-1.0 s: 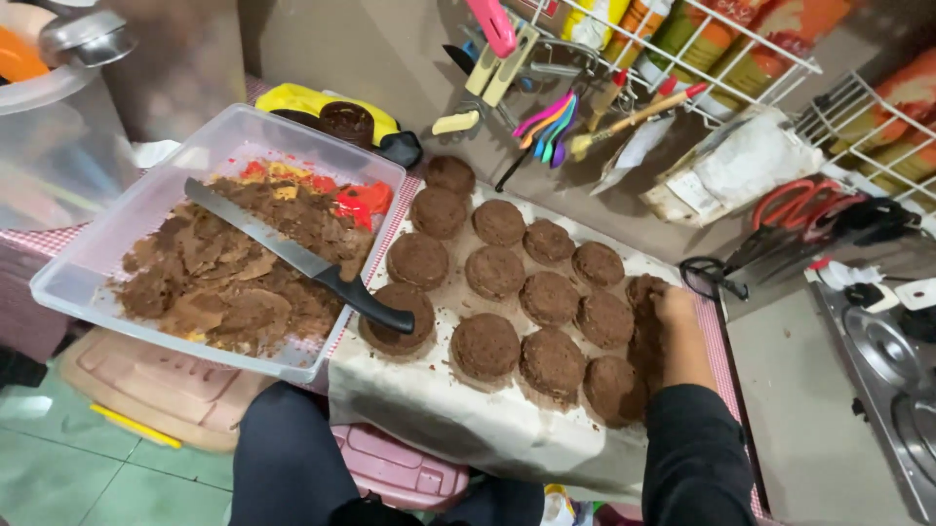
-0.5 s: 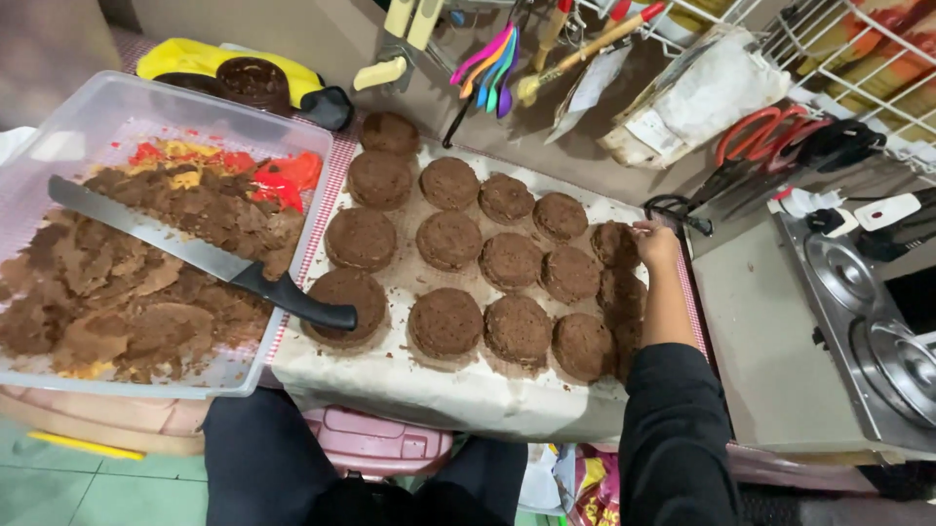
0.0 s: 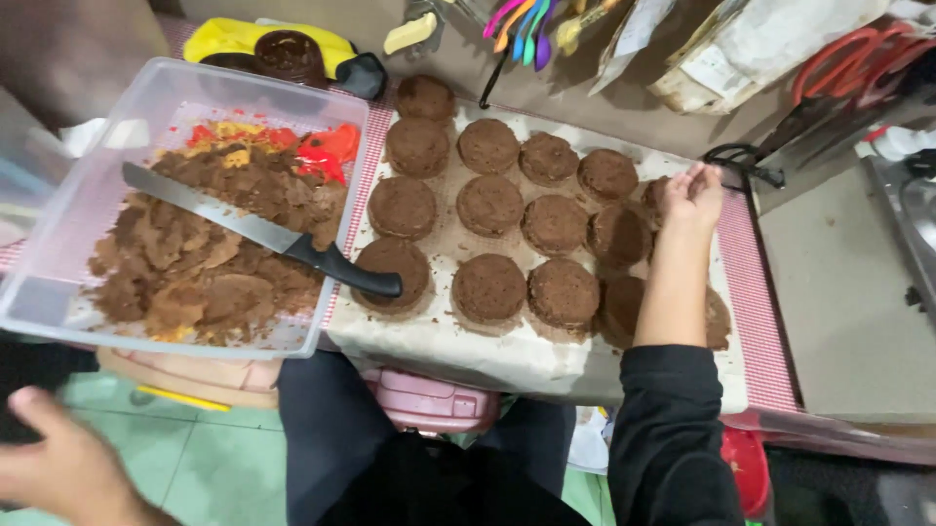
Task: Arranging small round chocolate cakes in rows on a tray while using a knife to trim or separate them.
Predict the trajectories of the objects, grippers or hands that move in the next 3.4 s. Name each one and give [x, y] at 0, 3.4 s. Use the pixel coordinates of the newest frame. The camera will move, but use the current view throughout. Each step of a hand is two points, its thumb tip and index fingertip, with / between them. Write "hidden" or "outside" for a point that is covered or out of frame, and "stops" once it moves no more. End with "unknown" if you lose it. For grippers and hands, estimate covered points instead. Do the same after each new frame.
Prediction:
round chocolate cake with rough top: [712, 319] [686, 324]
right hand: [707, 168]/[721, 165] [667, 360]/[732, 313]

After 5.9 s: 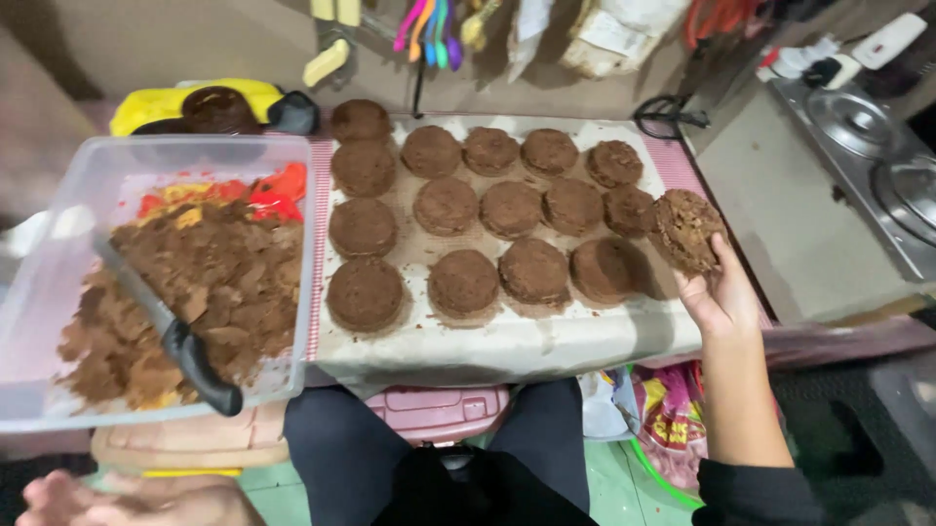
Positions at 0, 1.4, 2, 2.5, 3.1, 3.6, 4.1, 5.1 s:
round chocolate cake with rough top: [687, 231] [370, 287] [365, 285] [365, 285] [379, 272] [379, 272] [379, 282] [364, 275]
left hand: [66, 485]/[66, 491] [320, 337]/[311, 306] [323, 339]/[316, 307] [314, 333]/[318, 303] [284, 343]/[317, 301] [287, 343]/[321, 297] [315, 337]/[310, 292] [282, 334]/[289, 282]
right hand: [714, 234]/[695, 224] [384, 248]/[389, 243] [417, 271]/[392, 241] [415, 276]/[398, 246] [426, 247]/[405, 240] [422, 245]/[394, 256] [430, 254]/[401, 269] [416, 244]/[385, 252]

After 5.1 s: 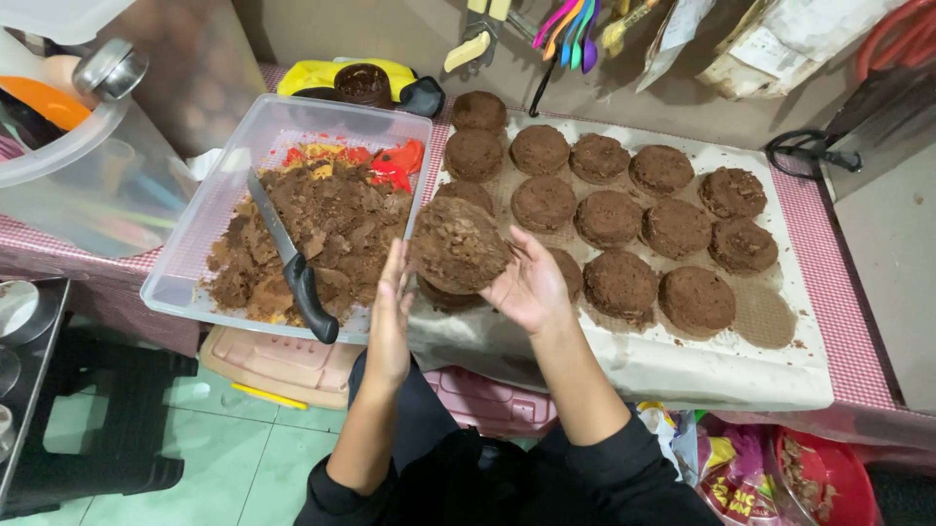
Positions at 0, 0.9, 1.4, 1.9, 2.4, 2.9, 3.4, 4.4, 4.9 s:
round chocolate cake with rough top: [458, 245] [176, 368] [75, 449] [99, 444] [126, 439] [135, 438] [214, 299] [279, 255] [250, 295]
left hand: [383, 276]/[395, 236] [151, 353]/[188, 312] [29, 455]/[60, 398] [42, 469]/[68, 409] [54, 476]/[79, 411] [58, 491]/[79, 422] [145, 339]/[171, 281] [217, 268]/[259, 226] [214, 296]/[262, 255]
right hand: [509, 228]/[479, 230] [286, 246]/[284, 223] [346, 250]/[329, 237] [285, 278]/[267, 276] [175, 359]/[157, 358] [165, 379]/[151, 365] [262, 259]/[249, 230] [339, 216]/[313, 207] [436, 242]/[428, 206]

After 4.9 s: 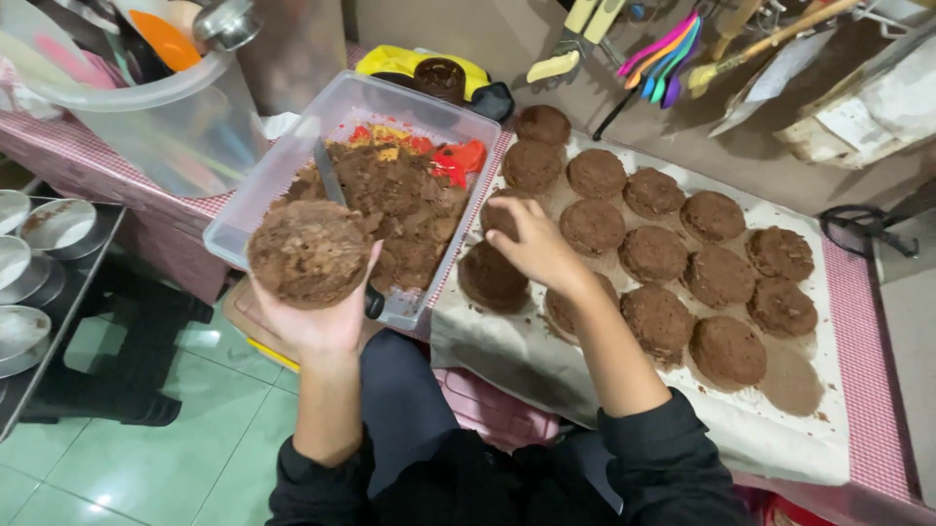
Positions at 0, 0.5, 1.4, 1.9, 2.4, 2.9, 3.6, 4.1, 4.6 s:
round chocolate cake with rough top: [309, 254] [355, 311] [486, 307] [506, 286] [485, 303] [492, 305] [501, 302] [486, 298] [494, 288]
round chocolate cake with smooth top: [493, 276] [482, 269] [528, 233] [537, 253] [498, 276] [500, 281] [513, 277] [502, 278] [537, 242]
left hand: [278, 249]/[325, 219] [301, 298]/[352, 265] [445, 282]/[484, 271] [468, 247]/[484, 255] [465, 256]/[461, 260] [474, 261]/[472, 265] [466, 271]/[471, 263] [459, 280]/[460, 261] [470, 296]/[461, 271]
right hand: [490, 239]/[488, 204] [461, 298]/[478, 233] [509, 246]/[532, 188] [519, 266]/[539, 198] [487, 304]/[490, 228] [513, 309]/[525, 229] [522, 315]/[526, 231] [492, 320]/[499, 236] [530, 260]/[560, 197]

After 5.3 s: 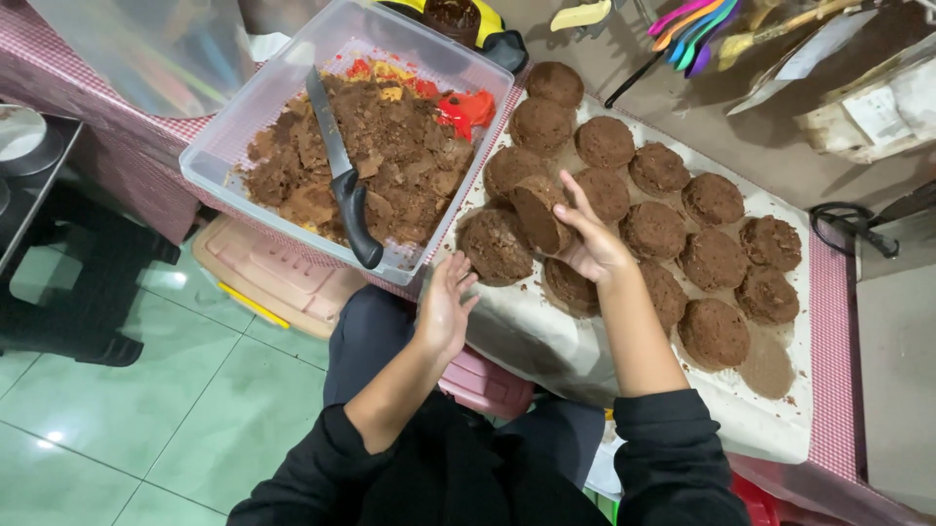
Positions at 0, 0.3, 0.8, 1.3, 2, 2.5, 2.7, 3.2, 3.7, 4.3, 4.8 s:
serrated knife with black handle: [342, 171] [342, 171] [342, 171] [342, 171] [337, 194] [417, 143] [470, 140] [480, 179] [499, 206] [468, 190] [485, 203]
round chocolate cake with rough top: [494, 245] [490, 247] [514, 242] [408, 139] [260, 105] [320, 116] [347, 128] [399, 155] [400, 149] [423, 161] [402, 152]
round chocolate cake with smooth top: [541, 215] [539, 214] [590, 204] [499, 245] [511, 241] stops
left hand: [448, 256]/[456, 252] [456, 245]/[463, 251] [463, 222]/[497, 222] [349, 149]/[374, 120] [187, 124]/[219, 82] [251, 105]/[297, 78] [283, 112]/[330, 94] [347, 146]/[388, 136] [349, 140]/[403, 134] [367, 144]/[419, 145] [339, 132]/[403, 153]
right hand: [552, 206]/[561, 170] [554, 203]/[557, 173] [614, 198]/[607, 161] [486, 277]/[507, 206] [334, 238]/[342, 197] [456, 145]/[479, 151] [519, 173]/[526, 194] [523, 204]/[553, 204] [525, 226]/[562, 197] [497, 213]/[537, 189] [511, 225]/[551, 201]

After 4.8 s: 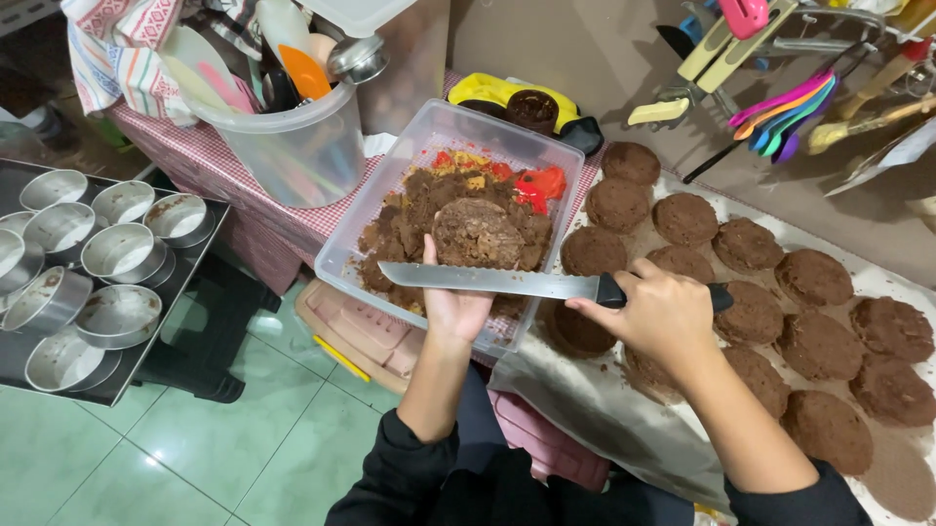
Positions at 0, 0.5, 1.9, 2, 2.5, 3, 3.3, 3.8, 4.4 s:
serrated knife with black handle: [553, 285] [535, 277] [538, 277] [535, 277] [537, 275] [523, 265] [546, 270] [541, 283] [520, 263]
round chocolate cake with rough top: [477, 240] [470, 235] [466, 228] [462, 228] [463, 226] [474, 226] [457, 226] [458, 228] [475, 229]
left hand: [425, 227]/[477, 236] [426, 238]/[468, 240] [411, 236]/[418, 210] [412, 238]/[421, 213] [403, 233]/[430, 210] [426, 238]/[456, 220] [412, 240]/[438, 222] [405, 240]/[408, 215] [422, 236]/[425, 212]
right hand: [579, 309]/[620, 284] [560, 300]/[602, 277] [565, 300]/[608, 282] [561, 300]/[604, 281] [560, 299]/[603, 284] [545, 291]/[588, 274] [568, 295]/[611, 280] [573, 303]/[606, 311] [543, 288]/[583, 293]

